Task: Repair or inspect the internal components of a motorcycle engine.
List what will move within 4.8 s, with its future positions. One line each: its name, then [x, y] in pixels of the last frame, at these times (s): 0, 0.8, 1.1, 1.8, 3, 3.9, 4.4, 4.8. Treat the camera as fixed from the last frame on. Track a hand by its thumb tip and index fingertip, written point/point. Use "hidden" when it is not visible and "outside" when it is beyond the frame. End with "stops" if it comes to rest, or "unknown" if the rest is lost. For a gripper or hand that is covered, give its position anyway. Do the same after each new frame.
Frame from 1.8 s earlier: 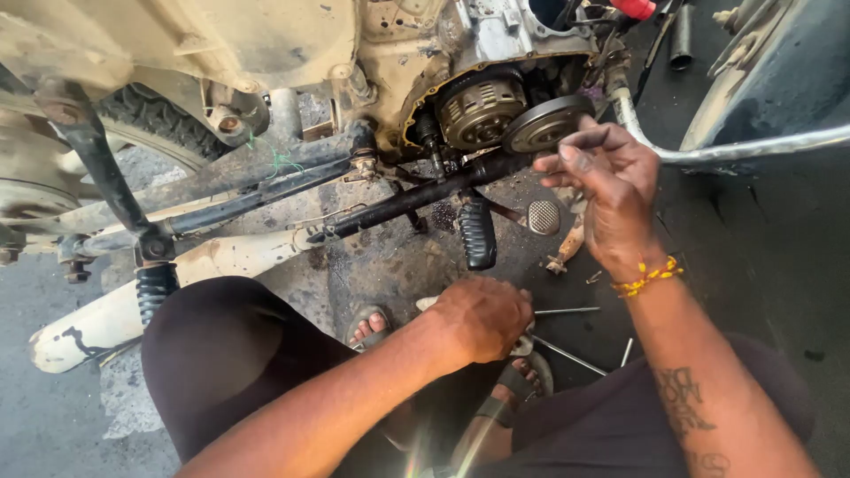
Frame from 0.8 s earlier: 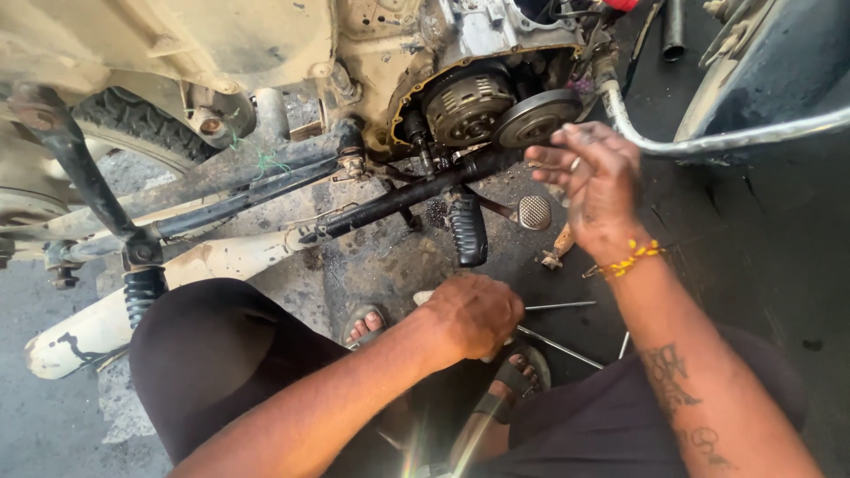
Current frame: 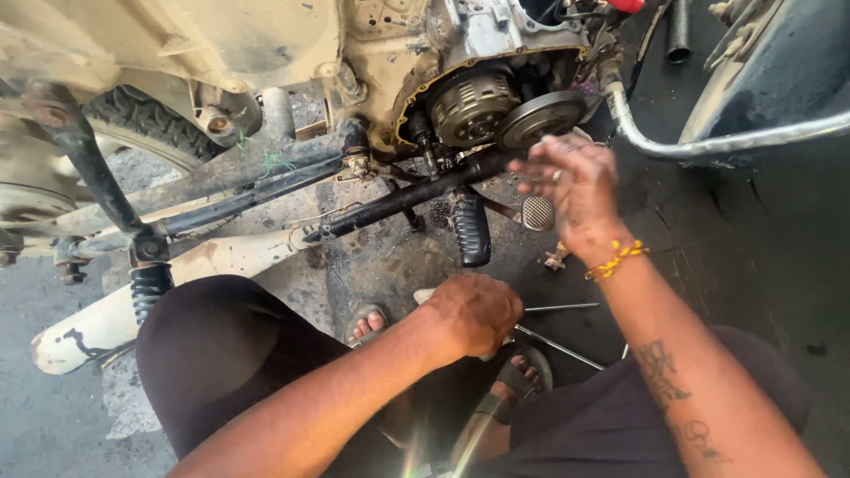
left hand: [492, 339]/[498, 330] [495, 328]/[493, 324] [494, 327]/[496, 324] [500, 323]/[493, 321] stops
right hand: [556, 136]/[548, 144] [544, 141]/[537, 146] [561, 132]/[537, 134] [503, 157]/[497, 159] [541, 149]/[545, 129] [585, 124]/[567, 118] [642, 109]/[604, 104] [573, 134]/[530, 131]

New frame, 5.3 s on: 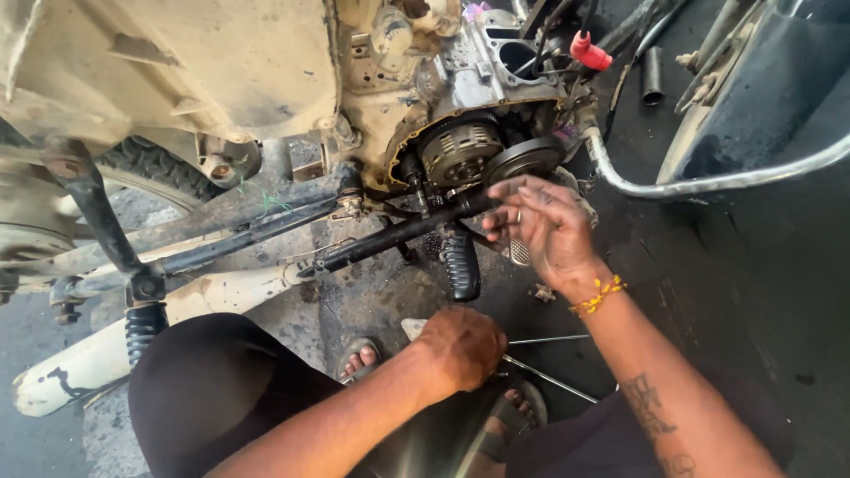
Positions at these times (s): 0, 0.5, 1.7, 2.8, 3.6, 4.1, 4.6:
dirty cloth rag: [413, 328] [415, 330] [413, 320] [453, 204] [481, 183] [497, 168] [513, 153]
long green-handled screwdriver: [529, 341] [529, 341] [529, 341] [525, 349] [705, 295] [556, 298] [544, 294]
left hand: [491, 354]/[485, 354] [487, 356]/[486, 355] [493, 340]/[486, 347] [466, 212]/[439, 198] [477, 202]/[466, 157] [484, 152]/[502, 130] [507, 171]/[515, 134]
right hand: [529, 187]/[500, 194] [555, 173]/[531, 182] [521, 185]/[527, 185] [472, 343]/[474, 353] [632, 318]/[634, 300] [562, 374]/[570, 344] [551, 370]/[560, 341]

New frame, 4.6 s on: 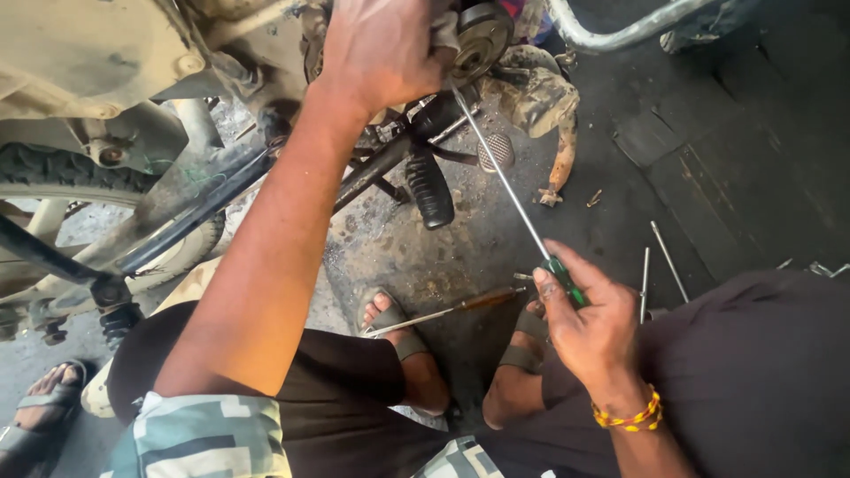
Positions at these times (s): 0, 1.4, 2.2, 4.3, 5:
dirty cloth rag: [446, 32] [348, 46] [346, 53] [357, 66] [337, 67]
long green-handled screwdriver: [513, 194] [548, 173] [568, 155] [535, 205] [533, 203]
left hand: [446, 58]/[443, 5] [490, 65]/[460, 11] [492, 56]/[462, 14] [486, 51]/[466, 11] [483, 38]/[443, 40]
right hand: [540, 277]/[548, 244] [572, 259]/[590, 233] [601, 247]/[612, 227] [559, 274]/[561, 251] [567, 265]/[559, 258]

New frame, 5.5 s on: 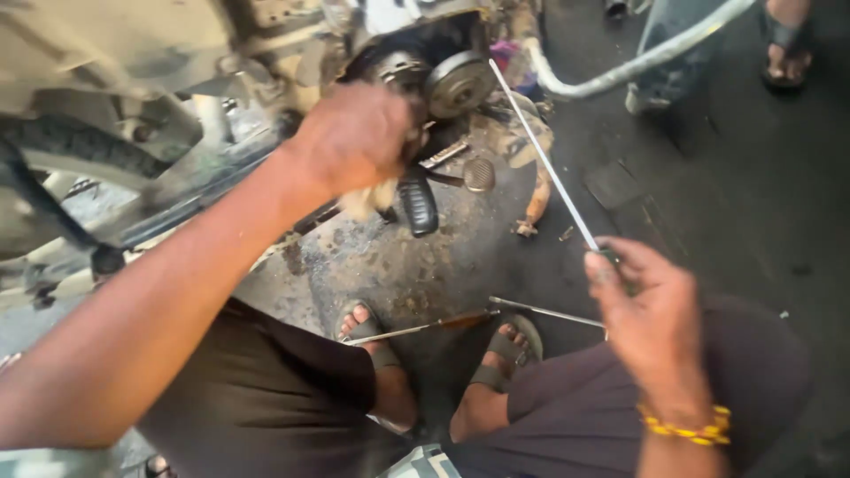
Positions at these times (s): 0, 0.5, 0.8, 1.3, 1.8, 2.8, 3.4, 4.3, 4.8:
dirty cloth rag: [367, 200] [331, 255] [330, 261] [325, 263] [327, 266] [321, 267] [321, 268] [322, 262] [316, 259]
long green-handled screwdriver: [558, 183] [500, 190] [494, 190] [494, 188] [493, 184] [492, 184] [492, 187] [518, 180] [537, 181]
left hand: [383, 158]/[380, 145] [359, 225]/[359, 219] [357, 226]/[362, 217] [351, 230]/[354, 219] [354, 241]/[357, 223] [350, 237]/[356, 218] [349, 237]/[353, 220] [355, 234]/[360, 210] [363, 238]/[353, 208]
right hand: [589, 261]/[592, 243] [542, 264]/[549, 240] [536, 262]/[544, 240] [541, 264]/[548, 241] [541, 263]/[548, 238] [541, 261]/[549, 237] [537, 262]/[544, 240] [569, 245]/[568, 231] [579, 248]/[578, 229]

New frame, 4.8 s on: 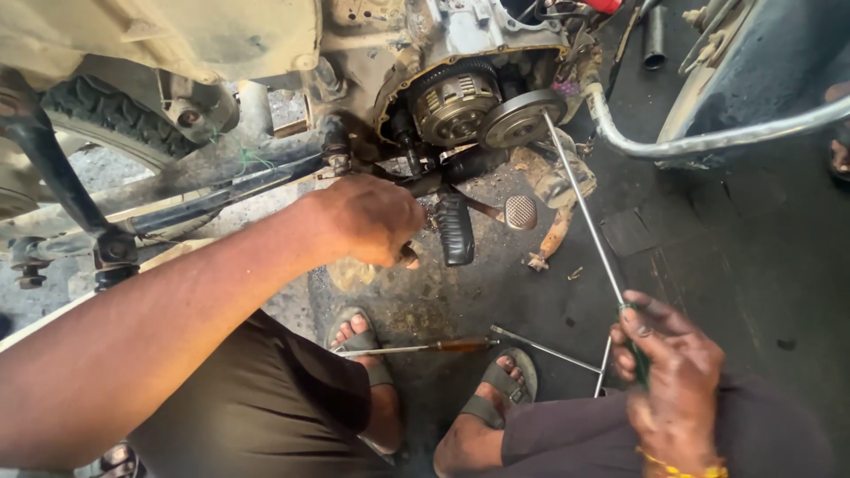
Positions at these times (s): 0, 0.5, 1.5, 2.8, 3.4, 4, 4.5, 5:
long green-handled screwdriver: [595, 239] [607, 240] [549, 260] [597, 235] [556, 257] [590, 254] [568, 260] [547, 254]
left hand: [406, 261]/[397, 225] [391, 252]/[398, 229] [393, 245]/[401, 220] [406, 264]/[399, 224] [400, 258]/[399, 228] [413, 268]/[401, 229] [395, 255]/[397, 226] [406, 260]/[397, 225]
right hand: [630, 316]/[629, 295] [632, 308]/[638, 293] [575, 319]/[557, 325] [614, 314]/[637, 295] [573, 314]/[597, 306] [601, 322]/[605, 308] [590, 307]/[585, 310] [573, 311]/[569, 312]

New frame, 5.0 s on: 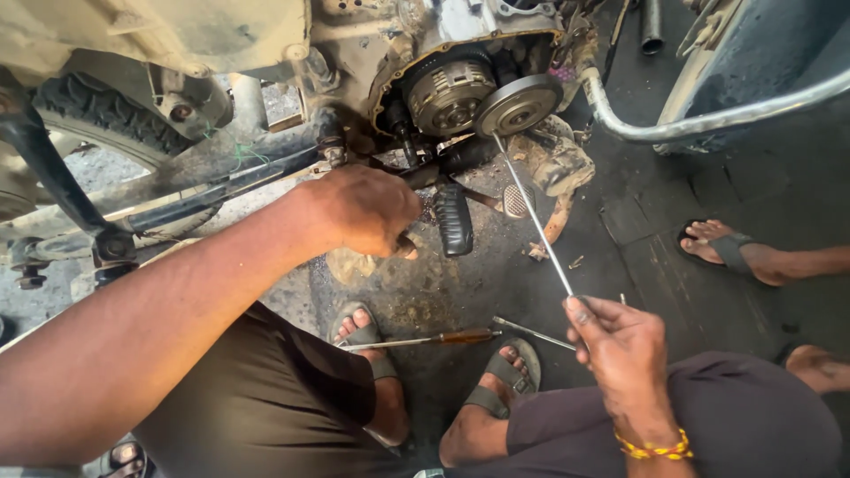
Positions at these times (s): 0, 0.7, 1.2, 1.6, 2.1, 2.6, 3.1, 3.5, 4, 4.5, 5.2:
long green-handled screwdriver: [547, 246] [572, 220] [547, 239] [544, 235] [588, 242] [556, 239] [584, 236] [572, 230] [559, 240] [582, 215] [559, 228]
right hand: [572, 303]/[569, 304] [597, 301]/[606, 297] [569, 305]/[581, 296] [571, 304]/[578, 298] [612, 290]/[593, 290] [578, 299]/[584, 295] [605, 292]/[585, 288] [588, 295]/[605, 291] [586, 297]/[563, 298] [602, 291]/[610, 290] [579, 296]/[602, 291]

